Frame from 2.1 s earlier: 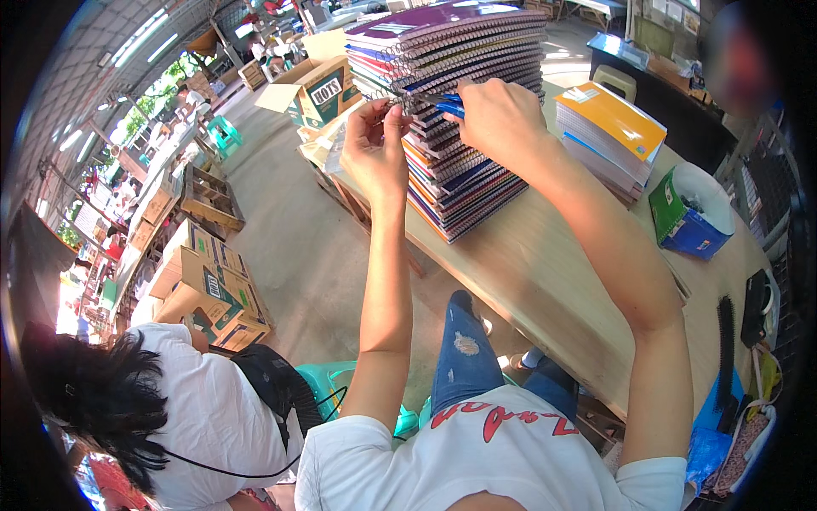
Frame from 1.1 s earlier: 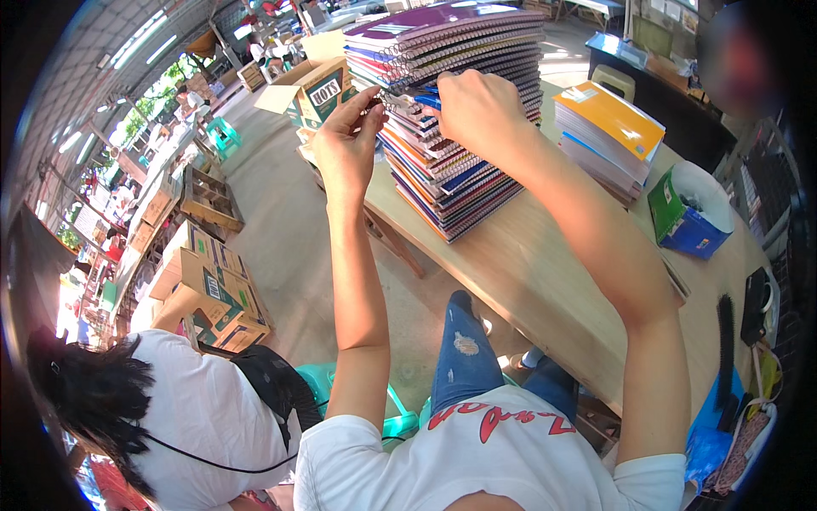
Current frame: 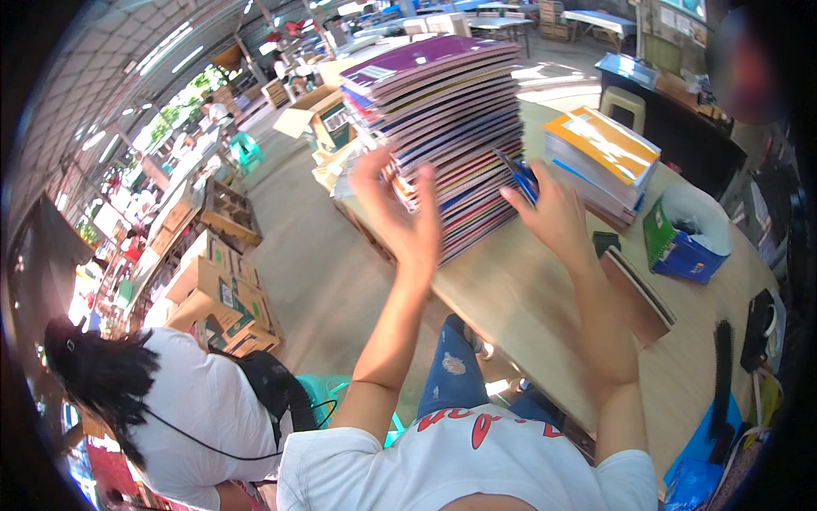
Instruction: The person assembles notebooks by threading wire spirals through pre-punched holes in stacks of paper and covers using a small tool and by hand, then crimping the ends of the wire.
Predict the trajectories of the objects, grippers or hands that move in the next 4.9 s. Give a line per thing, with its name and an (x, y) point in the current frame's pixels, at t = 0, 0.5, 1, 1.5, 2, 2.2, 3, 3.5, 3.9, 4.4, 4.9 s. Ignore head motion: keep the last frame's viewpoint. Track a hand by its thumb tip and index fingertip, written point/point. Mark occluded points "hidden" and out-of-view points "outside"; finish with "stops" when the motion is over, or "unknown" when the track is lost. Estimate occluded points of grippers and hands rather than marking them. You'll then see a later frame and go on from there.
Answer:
blue-handled cutting pliers: (520, 176) (442, 125) (427, 128) (431, 115) (428, 116) (435, 107) (426, 96) (421, 99) (421, 101) (589, 299) (566, 252)
left hand: (439, 168)/(402, 146) (385, 127)/(372, 120) (377, 122)/(368, 113) (381, 122)/(366, 106) (377, 119)/(360, 100) (379, 116)/(364, 95) (373, 110)/(368, 98) (373, 109)/(367, 95) (371, 113)/(364, 99) (672, 180)/(668, 167) (465, 25)/(443, 11)
right hand: (510, 192)/(533, 175) (439, 146)/(465, 118) (428, 144)/(455, 124) (428, 137)/(457, 106) (426, 134)/(453, 118) (429, 125)/(458, 103) (424, 114)/(451, 84) (422, 114)/(450, 90) (434, 110)/(450, 103) (605, 294)/(575, 282) (584, 246)/(558, 225)

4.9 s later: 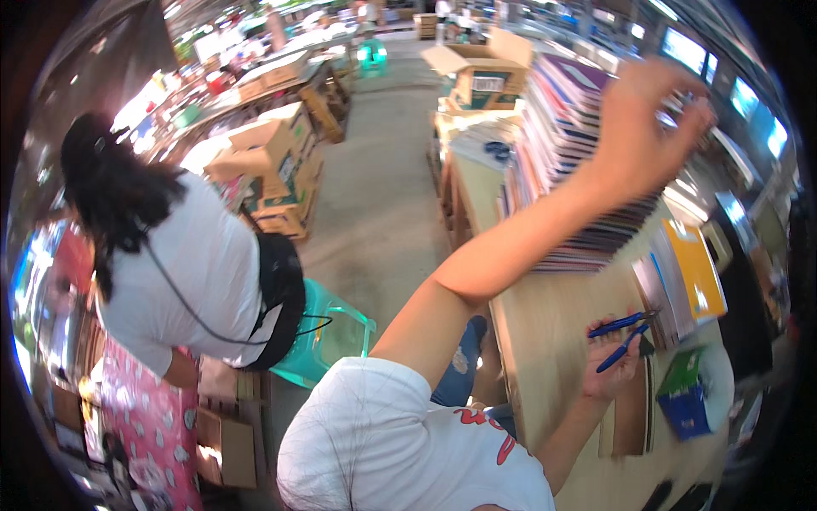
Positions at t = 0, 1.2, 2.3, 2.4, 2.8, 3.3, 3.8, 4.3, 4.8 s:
blue-handled cutting pliers: (624, 335) (630, 199) (602, 164) (608, 160) (606, 177) (595, 168) (594, 171) (584, 181) (580, 187)
left hand: (704, 125)/(695, 100) (580, 78)/(594, 83) (571, 75)/(588, 78) stops
right hand: (641, 340)/(631, 309) (612, 199)/(640, 177) (596, 156)/(591, 163) (592, 168)/(611, 165) (608, 160)/(595, 169) (588, 172)/(593, 174) (582, 181)/(607, 178) (568, 192)/(595, 189) (567, 194)/(584, 196)

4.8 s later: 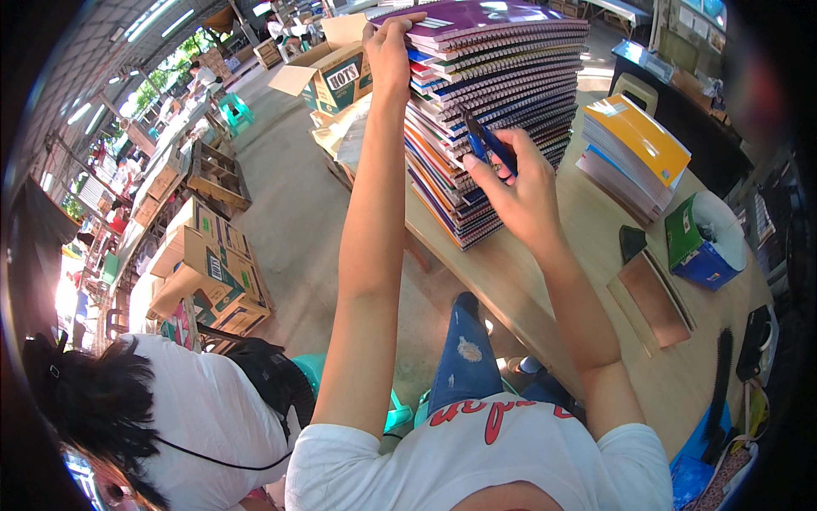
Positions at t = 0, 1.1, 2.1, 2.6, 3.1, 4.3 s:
blue-handled cutting pliers: (483, 139) (478, 148) (481, 162) (501, 171) (503, 172) (485, 175)
right hand: (472, 157)/(491, 145) (465, 166)/(487, 152) (474, 167)/(474, 166) (498, 160)/(497, 162) (493, 168)/(497, 156) (480, 179)/(489, 171)

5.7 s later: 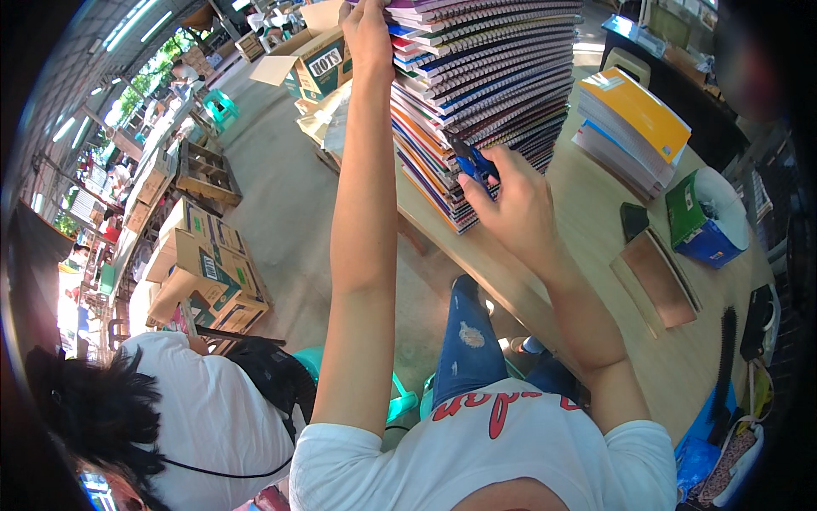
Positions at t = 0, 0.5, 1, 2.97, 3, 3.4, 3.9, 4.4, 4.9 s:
blue-handled cutting pliers: (471, 158) (481, 164) (485, 165) (476, 175) (476, 175) (486, 200) (474, 205) (476, 190) (475, 194)
right hand: (466, 178)/(484, 153) (481, 177)/(501, 155) (483, 183)/(505, 158) (470, 198)/(494, 171) (469, 197)/(493, 171) (477, 181)/(470, 192) (466, 196)/(473, 197) (471, 206)/(489, 188) (471, 214)/(491, 193)

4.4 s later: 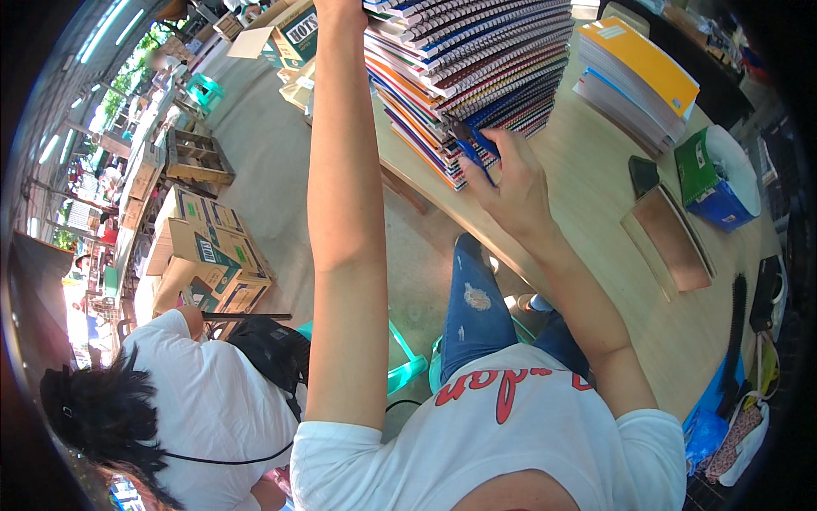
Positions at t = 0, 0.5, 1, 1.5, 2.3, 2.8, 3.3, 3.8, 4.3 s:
blue-handled cutting pliers: (471, 142) (471, 146) (472, 156) (473, 174) (483, 173) (485, 168) (484, 165) (493, 173) (472, 158)
right hand: (467, 160)/(486, 139) (467, 169)/(488, 145) (463, 176)/(485, 151) (468, 165)/(463, 171) (480, 160)/(472, 169) (481, 187)/(501, 160) (485, 185)/(502, 159) (484, 178)/(485, 173) (462, 177)/(488, 153)

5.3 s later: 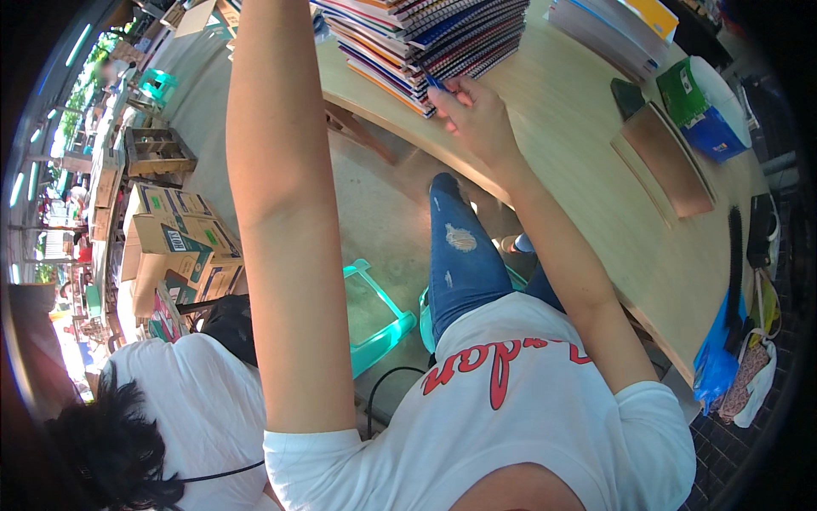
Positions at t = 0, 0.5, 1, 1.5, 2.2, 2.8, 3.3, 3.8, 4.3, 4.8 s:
blue-handled cutting pliers: (438, 87) (458, 89) (469, 96) (468, 107) (465, 95) (456, 98) (471, 99) (465, 110) (468, 105) (473, 119)
right hand: (433, 97)/(450, 84) (447, 100)/(470, 83) (460, 110)/(484, 89) (458, 109)/(462, 110) (462, 108)/(480, 85) (447, 115)/(469, 90) (460, 115)/(479, 94) (456, 115)/(462, 104) (461, 120)/(479, 96) (466, 100)/(456, 112)

